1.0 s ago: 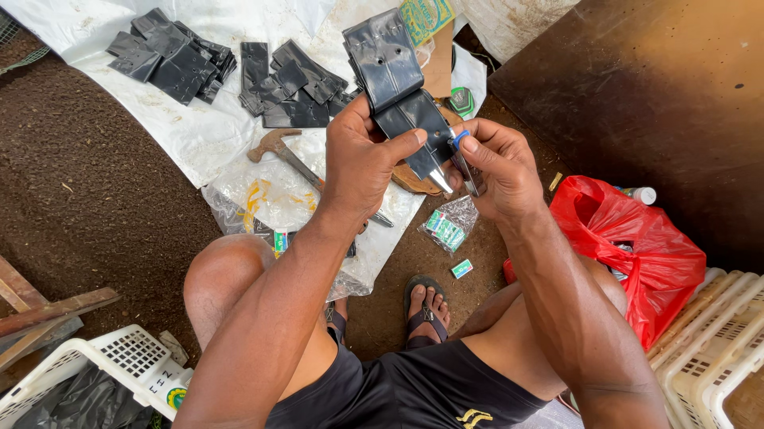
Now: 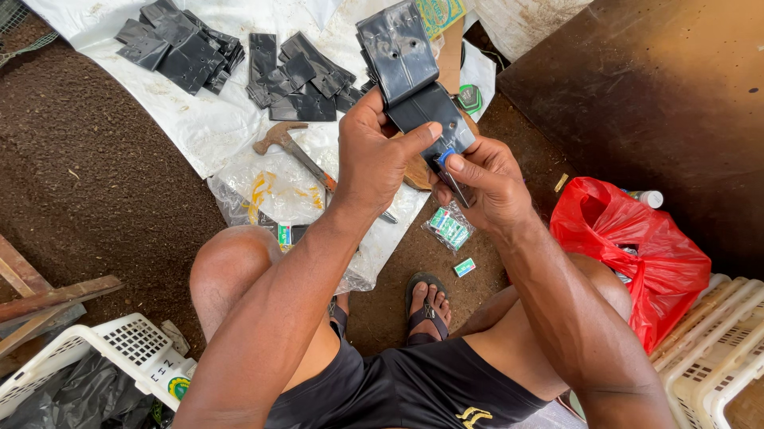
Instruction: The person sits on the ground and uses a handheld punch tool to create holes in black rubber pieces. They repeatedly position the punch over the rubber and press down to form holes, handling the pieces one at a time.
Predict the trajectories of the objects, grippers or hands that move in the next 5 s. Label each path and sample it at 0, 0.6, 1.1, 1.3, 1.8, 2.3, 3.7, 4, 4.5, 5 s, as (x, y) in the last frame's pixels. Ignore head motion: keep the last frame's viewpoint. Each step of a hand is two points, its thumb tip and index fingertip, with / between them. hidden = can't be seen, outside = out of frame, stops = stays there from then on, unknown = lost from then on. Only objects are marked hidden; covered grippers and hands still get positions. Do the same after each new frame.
bundle of black plastic pieces: (411, 89) (417, 95) (425, 106) (427, 107) (404, 81) (397, 82) (410, 90) (413, 91) (415, 94) (410, 87)
small blue and metal stapler: (454, 178) (489, 160) (502, 142) (504, 141) (497, 139) (460, 168) (468, 163) (479, 160) (479, 162) (457, 174)
left hand: (437, 127)/(427, 94) (429, 133)/(427, 110) (416, 100)/(436, 122) (421, 105)/(434, 125) (427, 119)/(418, 85) (422, 115)/(411, 80) (433, 126)/(425, 95) (435, 127)/(426, 97) (438, 130)/(428, 101) (434, 125)/(425, 87)
right hand: (453, 160)/(436, 151) (456, 164)/(447, 139) (457, 143)/(469, 140) (466, 136)/(470, 144) (474, 142)/(465, 132) (469, 148)/(439, 142) (476, 143)/(458, 144) (486, 137)/(466, 140) (477, 139)/(466, 143) (459, 155)/(443, 153)

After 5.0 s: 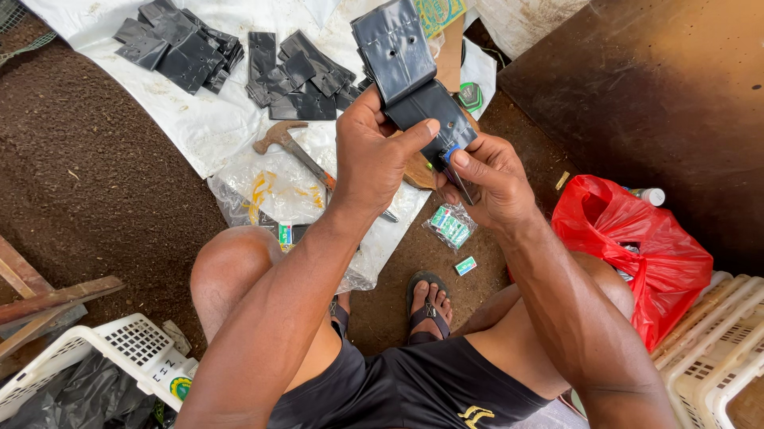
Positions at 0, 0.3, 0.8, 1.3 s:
bundle of black plastic pieces: (409, 87) (412, 89) (424, 95) (426, 103)
small blue and metal stapler: (457, 174) (456, 173) (510, 145) (502, 138)
left hand: (434, 125)/(424, 87) (435, 126)/(427, 92) (427, 143)/(435, 112) (412, 97)/(433, 121)
right hand: (459, 155)/(443, 153) (453, 157)/(441, 152) (472, 149)/(461, 129) (461, 141)/(470, 144)

